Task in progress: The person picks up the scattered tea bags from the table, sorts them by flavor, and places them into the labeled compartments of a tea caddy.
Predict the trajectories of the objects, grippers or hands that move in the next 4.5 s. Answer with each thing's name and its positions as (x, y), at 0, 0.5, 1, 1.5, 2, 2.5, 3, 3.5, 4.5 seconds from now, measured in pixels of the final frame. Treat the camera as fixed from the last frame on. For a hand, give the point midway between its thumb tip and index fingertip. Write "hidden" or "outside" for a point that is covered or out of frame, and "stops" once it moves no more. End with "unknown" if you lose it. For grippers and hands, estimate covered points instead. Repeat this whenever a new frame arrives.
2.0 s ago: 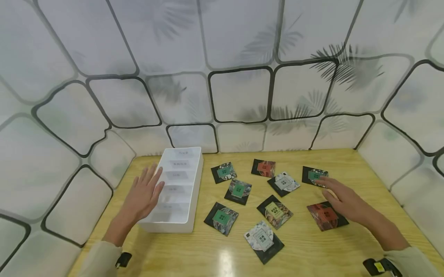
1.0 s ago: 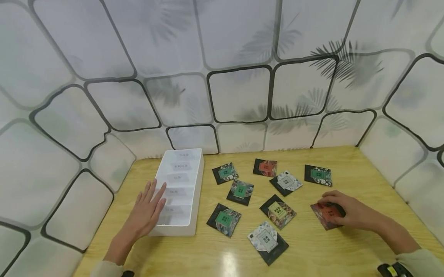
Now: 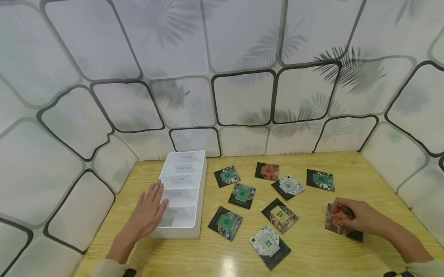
red and black tea bag: (343, 222) (339, 214) (328, 206) (319, 198) (308, 191) (295, 186) (281, 178) (259, 173) (216, 179)
right hand: (333, 217) (333, 208) (327, 201) (319, 191) (310, 185) (299, 180) (286, 172) (264, 167) (221, 174)

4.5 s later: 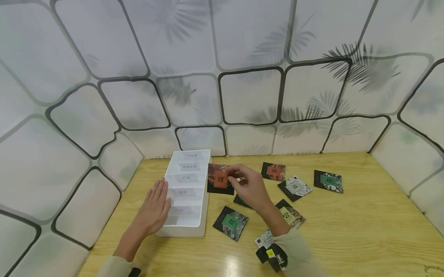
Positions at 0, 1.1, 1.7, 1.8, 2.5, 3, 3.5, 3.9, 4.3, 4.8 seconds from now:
red and black tea bag: (221, 179) (192, 198) (184, 210) (185, 212) (188, 217) stops
green and black tea bag: (231, 223) (231, 223) (231, 223) (231, 223) (231, 223) (231, 223) (227, 224) (228, 222) (230, 216) (229, 204)
right hand: (226, 174) (198, 190) (189, 204) (189, 206) (193, 208) (209, 207) (225, 214) (226, 222) (230, 217) (232, 203)

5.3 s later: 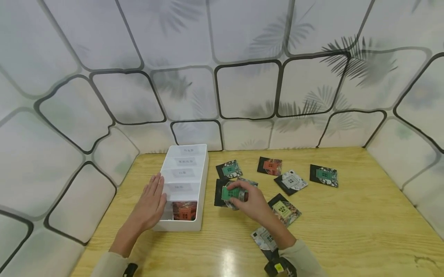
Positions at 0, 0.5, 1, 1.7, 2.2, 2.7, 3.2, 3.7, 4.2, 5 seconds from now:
green and black tea bag: (230, 194) (230, 187) (234, 185) (226, 176) (215, 176) (196, 174) (187, 177) (186, 180) (183, 184) (184, 189)
right hand: (229, 195) (232, 187) (235, 184) (229, 174) (217, 171) (200, 170) (189, 174) (189, 178) (185, 181) (187, 186)

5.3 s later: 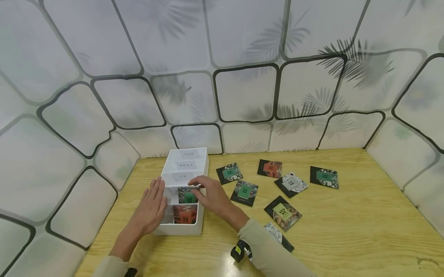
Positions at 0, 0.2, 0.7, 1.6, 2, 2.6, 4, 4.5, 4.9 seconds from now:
white and black tea bag: (291, 185) (291, 185) (291, 185) (291, 185) (291, 185) (291, 185) (291, 170) (276, 172) (261, 171)
right hand: (190, 187) (191, 188) (207, 184) (258, 167) (277, 165) (292, 177) (291, 168) (278, 167) (264, 166)

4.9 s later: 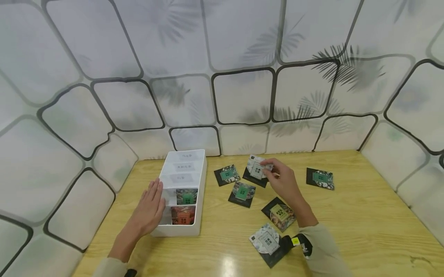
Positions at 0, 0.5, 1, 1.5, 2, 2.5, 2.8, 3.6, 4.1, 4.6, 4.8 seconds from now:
white and black tea bag: (257, 171) (235, 167) (214, 164) (194, 164) (186, 170) (185, 177) (185, 178) (189, 181) stops
right hand: (261, 167) (239, 163) (217, 160) (199, 160) (190, 165) (189, 173) (189, 175) (191, 176) (201, 170) (214, 167) (220, 167)

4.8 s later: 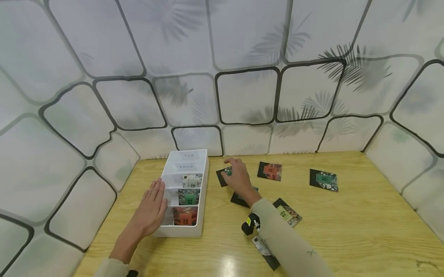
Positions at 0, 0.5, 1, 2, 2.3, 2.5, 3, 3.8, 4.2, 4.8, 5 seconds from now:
teal floral tea bag: (227, 175) (229, 176) (229, 176) (235, 168) (232, 168) (232, 167) (225, 160) (202, 154) (196, 156) (193, 159) (192, 163)
right hand: (222, 167) (225, 171) (226, 175) (233, 163) (232, 163) (233, 161) (226, 154) (207, 148) (200, 150) (194, 156) (194, 160)

